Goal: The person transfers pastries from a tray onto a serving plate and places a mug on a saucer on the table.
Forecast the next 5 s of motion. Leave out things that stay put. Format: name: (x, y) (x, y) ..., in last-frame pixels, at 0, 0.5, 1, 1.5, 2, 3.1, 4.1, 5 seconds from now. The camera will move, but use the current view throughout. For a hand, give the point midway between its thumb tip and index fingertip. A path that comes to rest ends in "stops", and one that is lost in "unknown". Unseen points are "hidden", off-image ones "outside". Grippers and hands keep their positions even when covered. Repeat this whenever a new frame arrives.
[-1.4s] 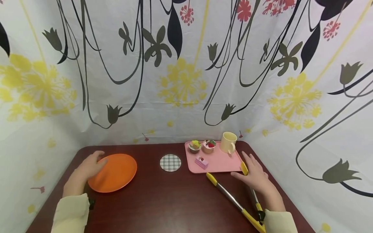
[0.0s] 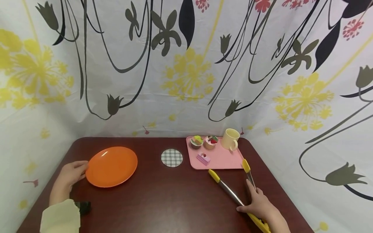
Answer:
metal tongs with yellow tips: (242, 195) (243, 198) (247, 199) (251, 197) (249, 193) (237, 183) (236, 179) (235, 176)
right hand: (245, 193) (246, 192) (251, 188) (256, 188) (250, 192) (234, 183) (232, 182) (230, 178)

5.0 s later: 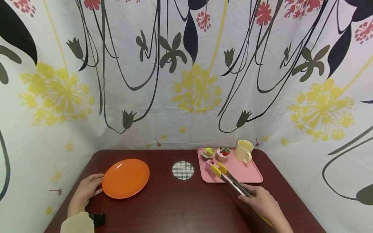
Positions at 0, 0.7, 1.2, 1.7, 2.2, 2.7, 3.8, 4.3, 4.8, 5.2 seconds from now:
metal tongs with yellow tips: (237, 186) (220, 178) (203, 173) (180, 170) (160, 171) (155, 173) (158, 176) (162, 175) (174, 175) (186, 175)
pink cake slice: (211, 164) (190, 155) (173, 156) (150, 157) (130, 159) (128, 164) (131, 167) stops
right hand: (241, 191) (221, 181) (206, 179) (183, 173) (163, 174) (158, 176) (162, 180) (166, 179) (179, 179) (191, 179)

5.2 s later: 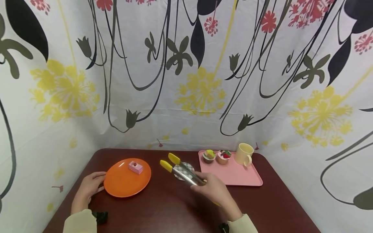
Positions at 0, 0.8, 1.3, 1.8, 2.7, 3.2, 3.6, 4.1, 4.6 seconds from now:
metal tongs with yellow tips: (189, 175) (211, 180) (223, 183) (228, 183) (228, 181) (226, 179) (225, 176) stops
right hand: (194, 180) (215, 185) (227, 188) (233, 189) (233, 188) (230, 185) (228, 182) (227, 180) (227, 177)

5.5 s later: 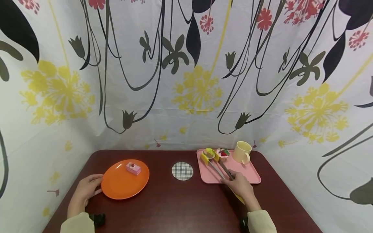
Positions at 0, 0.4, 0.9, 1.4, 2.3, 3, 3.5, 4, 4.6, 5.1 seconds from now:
metal tongs with yellow tips: (223, 173) (223, 172) (220, 172) (215, 171) (189, 168) (161, 176) (145, 181) (138, 183) (137, 185) (138, 187)
cupcake with yellow topping: (209, 154) (208, 153) (205, 151) (199, 149) (170, 149) (136, 159) (121, 167) (114, 172) (115, 174) (115, 177)
right hand: (227, 175) (226, 175) (224, 176) (219, 176) (193, 172) (166, 178) (152, 184) (144, 186) (143, 188) (144, 190)

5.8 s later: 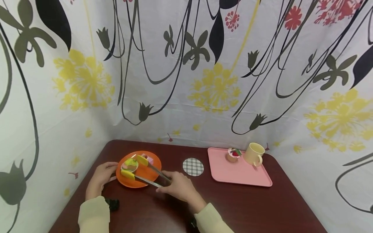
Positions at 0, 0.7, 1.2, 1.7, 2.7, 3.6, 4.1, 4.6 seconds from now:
metal tongs with yellow tips: (155, 179) (176, 178) (196, 183) (218, 186) (246, 190) (245, 177) (244, 171) (246, 169)
right hand: (161, 181) (179, 180) (200, 185) (221, 188) (248, 197) (249, 182) (247, 178) (247, 176)

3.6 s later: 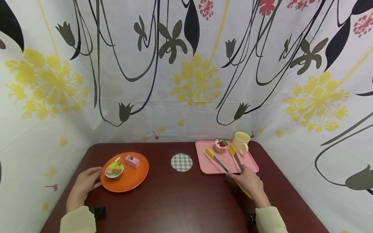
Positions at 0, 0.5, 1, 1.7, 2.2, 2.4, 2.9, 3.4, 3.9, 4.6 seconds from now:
metal tongs with yellow tips: (233, 168) (231, 162) (232, 160) (232, 160) (233, 160) (232, 160) (228, 160) (223, 159) (218, 157) (205, 158)
cupcake with red berries: (221, 146) (221, 146) (222, 146) (222, 146) (222, 145) (221, 143) (215, 143) (210, 141) (203, 138) (189, 137)
right hand: (236, 172) (234, 169) (234, 167) (234, 166) (235, 167) (234, 167) (231, 167) (225, 166) (221, 164) (207, 162)

